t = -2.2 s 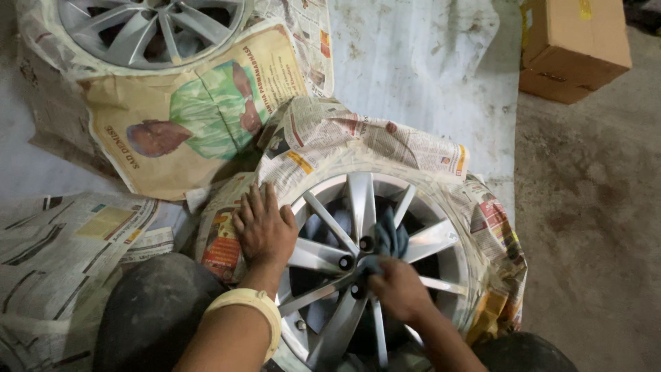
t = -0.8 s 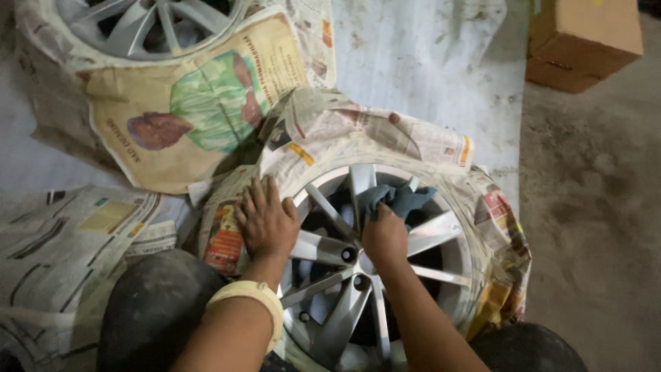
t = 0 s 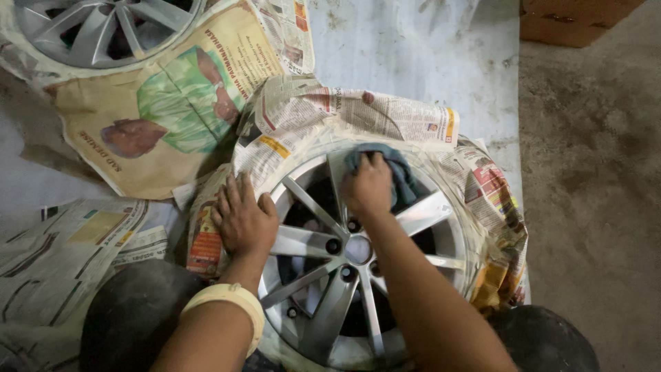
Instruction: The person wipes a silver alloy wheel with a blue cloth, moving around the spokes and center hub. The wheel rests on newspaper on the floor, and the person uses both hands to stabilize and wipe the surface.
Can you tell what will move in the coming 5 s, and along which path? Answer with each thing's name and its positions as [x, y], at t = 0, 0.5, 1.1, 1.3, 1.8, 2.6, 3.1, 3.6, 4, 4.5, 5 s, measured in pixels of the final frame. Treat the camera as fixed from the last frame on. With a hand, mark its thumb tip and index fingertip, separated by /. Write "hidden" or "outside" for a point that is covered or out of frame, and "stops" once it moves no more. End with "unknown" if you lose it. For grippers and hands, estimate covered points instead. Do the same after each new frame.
blue cloth: [388, 170] [412, 177] [404, 166] [398, 169] [390, 169] [411, 211] [389, 203] [429, 180] [451, 189] [427, 165] [438, 198]
right hand: [350, 175]/[360, 160] [444, 156]/[428, 157] [376, 191]/[378, 180] [369, 201]/[376, 192] [374, 191]/[394, 164] [434, 197]/[427, 192] [392, 184]/[389, 190] [409, 198]/[423, 170] [405, 168]/[406, 156] [419, 168]/[426, 154] [408, 199]/[418, 194]

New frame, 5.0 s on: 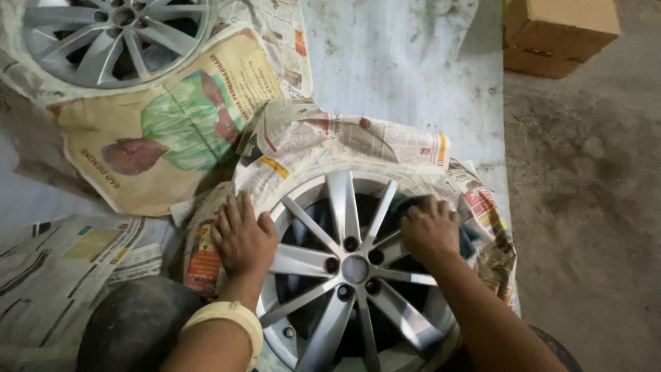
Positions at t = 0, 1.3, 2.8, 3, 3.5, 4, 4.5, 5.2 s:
blue cloth: [432, 219] [427, 213] [491, 305] [504, 309] [475, 343] outside [430, 360] [424, 371]
left hand: [266, 215]/[244, 191] [263, 215]/[241, 191] [376, 282]/[350, 248] [408, 331]/[382, 291] outside/[360, 341] [342, 317]/[314, 299] [336, 287]/[308, 292] [339, 306]/[309, 301]
right hand: [404, 220]/[412, 215] [413, 227]/[423, 204] [525, 303]/[519, 289] [542, 299]/[531, 289] [500, 319]/[493, 307] outside/[455, 353] outside/[424, 342] outside/[415, 342]

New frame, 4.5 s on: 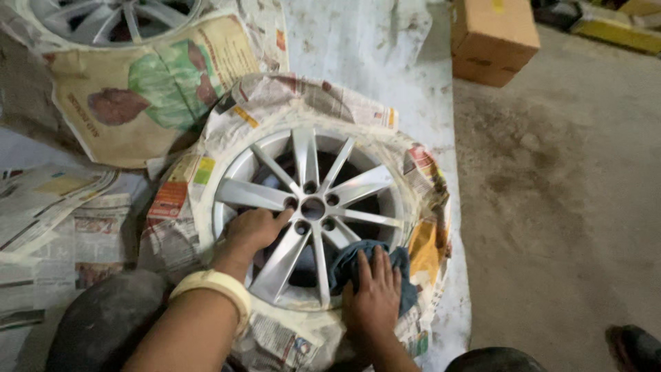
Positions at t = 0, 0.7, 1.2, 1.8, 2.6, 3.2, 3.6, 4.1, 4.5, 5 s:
blue cloth: [370, 269] [363, 274] [370, 273] [372, 271] [300, 252] [315, 266] [270, 235] [309, 204] [322, 218] [325, 201]
left hand: [291, 211]/[268, 224] [292, 224]/[267, 228] [274, 218]/[278, 216] [273, 183]/[274, 204] [256, 210]/[272, 215] [299, 271]/[298, 263] [284, 205]/[288, 208] [319, 206]/[318, 204] [343, 196]/[347, 196] [329, 216]/[330, 213]
right hand: [350, 284]/[365, 252] [344, 283]/[356, 250] [348, 282]/[362, 250] [354, 270]/[363, 254] [323, 228]/[328, 247] [334, 268]/[329, 254] [305, 332]/[299, 305] [311, 314]/[305, 284] [314, 310]/[307, 284] [350, 235]/[362, 206]

